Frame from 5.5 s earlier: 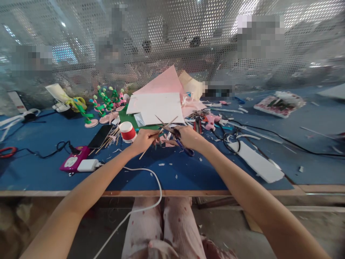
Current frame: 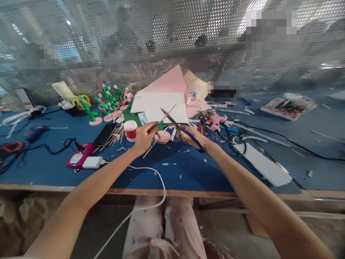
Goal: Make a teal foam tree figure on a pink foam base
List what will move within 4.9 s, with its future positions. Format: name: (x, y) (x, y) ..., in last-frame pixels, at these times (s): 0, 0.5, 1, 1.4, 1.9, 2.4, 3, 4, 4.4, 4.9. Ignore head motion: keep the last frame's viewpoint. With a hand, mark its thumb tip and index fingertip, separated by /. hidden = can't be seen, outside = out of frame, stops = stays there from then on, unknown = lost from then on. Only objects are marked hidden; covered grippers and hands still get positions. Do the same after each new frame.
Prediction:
right hand: (176, 133)/(180, 137) (184, 129)/(179, 136) (175, 137)/(177, 139) (175, 134)/(177, 138) (174, 132)/(175, 139) (176, 131)/(175, 138) (172, 134)/(176, 138) (175, 132)/(175, 138) (174, 132)/(176, 138) (170, 132)/(178, 137)

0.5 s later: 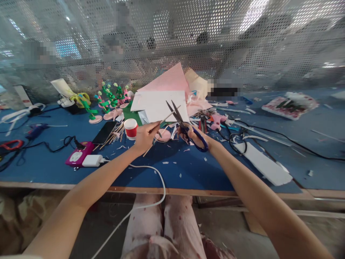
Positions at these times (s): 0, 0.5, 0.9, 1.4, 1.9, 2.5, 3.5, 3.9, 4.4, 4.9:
blue-handled scissors: (182, 125) (176, 128) stops
right hand: (185, 128)/(179, 134) (176, 135)/(177, 137) (176, 133)/(178, 137) (175, 130)/(175, 138) (177, 130)/(175, 136) (172, 133)/(177, 136) (175, 130)/(176, 137) (175, 130)/(176, 137) (170, 131)/(179, 136) (172, 131)/(179, 136)

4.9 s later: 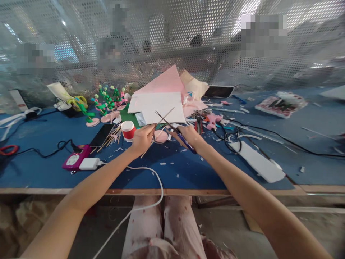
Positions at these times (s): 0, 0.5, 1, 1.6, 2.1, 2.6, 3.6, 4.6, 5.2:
wooden stick with teal foam: (162, 120) (164, 121) (167, 124) (167, 124) (164, 123) (167, 124) (164, 122) (165, 126) (164, 123)
left hand: (154, 128)/(157, 125) (155, 131)/(159, 125) (157, 132)/(160, 127) (157, 133)/(161, 127) (157, 131)/(160, 127) (158, 133)/(162, 128) (158, 132)/(160, 125) (160, 132)/(164, 132) (160, 131)/(162, 129)
right hand: (168, 132)/(176, 137) (169, 131)/(176, 134) (171, 130)/(177, 131) (172, 131)/(177, 132) (178, 130)/(178, 129) (173, 131)/(178, 130) (175, 129)/(179, 129) (179, 132)/(179, 131) (172, 129)/(179, 130)

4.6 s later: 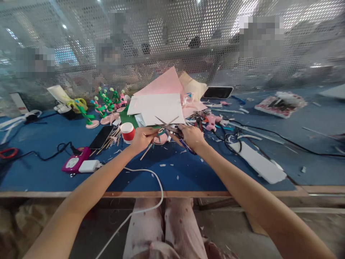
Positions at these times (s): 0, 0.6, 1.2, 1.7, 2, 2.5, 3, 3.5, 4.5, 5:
right hand: (179, 133)/(179, 132) (172, 131)/(179, 131) (176, 133)/(177, 133) (176, 132)/(179, 132) (176, 133)/(179, 134) (173, 133)/(177, 132) (174, 133)/(179, 132) (174, 133)/(180, 134) (180, 131)/(178, 130) (177, 134)/(180, 134)

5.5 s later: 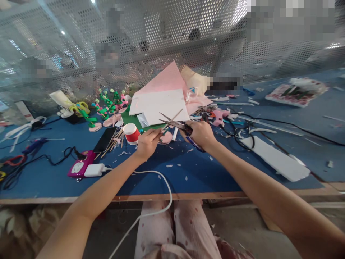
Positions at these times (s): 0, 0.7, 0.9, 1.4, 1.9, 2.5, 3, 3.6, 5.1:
wooden stick with teal foam: (169, 124) (172, 126) (173, 127) (169, 125) (172, 126) (171, 125) (171, 125) (173, 130) (171, 125)
left hand: (162, 134)/(163, 131) (164, 136)/(167, 132) (165, 137)/(168, 134) (161, 134)/(166, 131) (160, 136)/(169, 135) (162, 135)/(164, 130) (162, 135)/(167, 131) (160, 138)/(170, 135) (160, 136)/(165, 128)

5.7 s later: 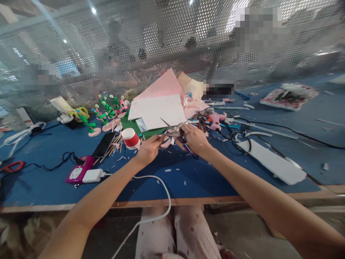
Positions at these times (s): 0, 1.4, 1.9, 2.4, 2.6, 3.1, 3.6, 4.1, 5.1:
left hand: (159, 141)/(166, 137) (157, 138)/(161, 131) (157, 140)/(164, 134) (159, 139)/(163, 130) (158, 139)/(164, 132) (153, 138)/(162, 131) (156, 140)/(165, 133) stops

